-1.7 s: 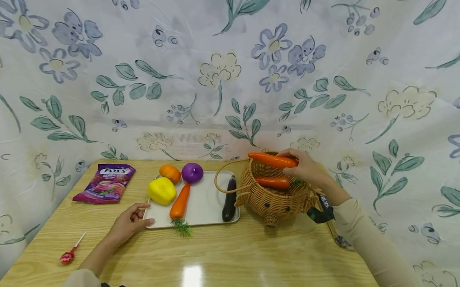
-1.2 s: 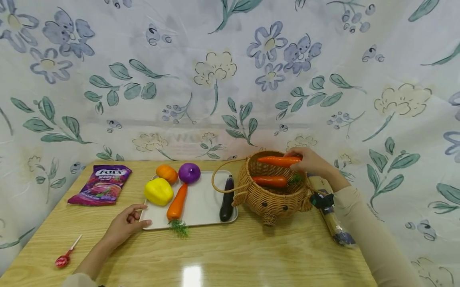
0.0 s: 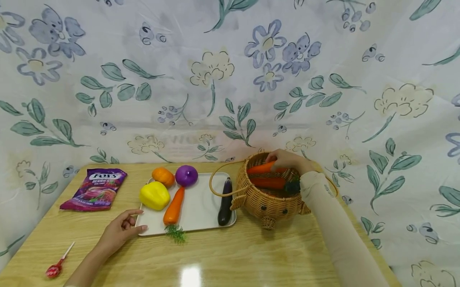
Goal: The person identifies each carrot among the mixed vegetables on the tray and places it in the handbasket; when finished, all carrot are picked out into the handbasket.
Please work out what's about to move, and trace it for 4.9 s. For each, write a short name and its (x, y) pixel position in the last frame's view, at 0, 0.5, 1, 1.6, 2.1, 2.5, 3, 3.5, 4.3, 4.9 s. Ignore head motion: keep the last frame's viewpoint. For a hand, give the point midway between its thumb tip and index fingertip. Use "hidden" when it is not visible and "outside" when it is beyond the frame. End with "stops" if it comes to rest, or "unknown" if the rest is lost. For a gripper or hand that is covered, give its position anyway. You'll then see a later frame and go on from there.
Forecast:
orange carrot with green leaves: (264, 168) (264, 172) (265, 174) (267, 177) stops
right hand: (264, 169) (263, 171) (264, 172) (259, 169) (254, 165) (250, 164) (213, 185) (181, 215) (164, 214) (170, 214)

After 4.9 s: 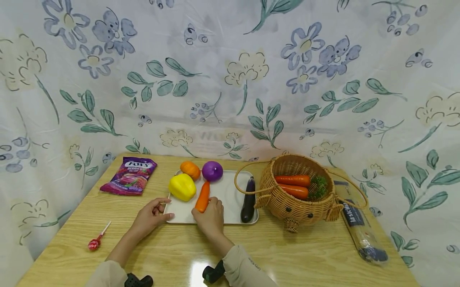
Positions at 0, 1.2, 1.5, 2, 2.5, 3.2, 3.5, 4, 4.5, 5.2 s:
orange carrot with green leaves: (203, 197) (214, 203) (217, 206) (223, 208) (243, 192) (275, 174) (289, 169) (303, 169) (296, 172) (289, 179)
right hand: (197, 206) (213, 209) (219, 212) (229, 212) (250, 197) (281, 176) (294, 172) (311, 170) (300, 172) (288, 179)

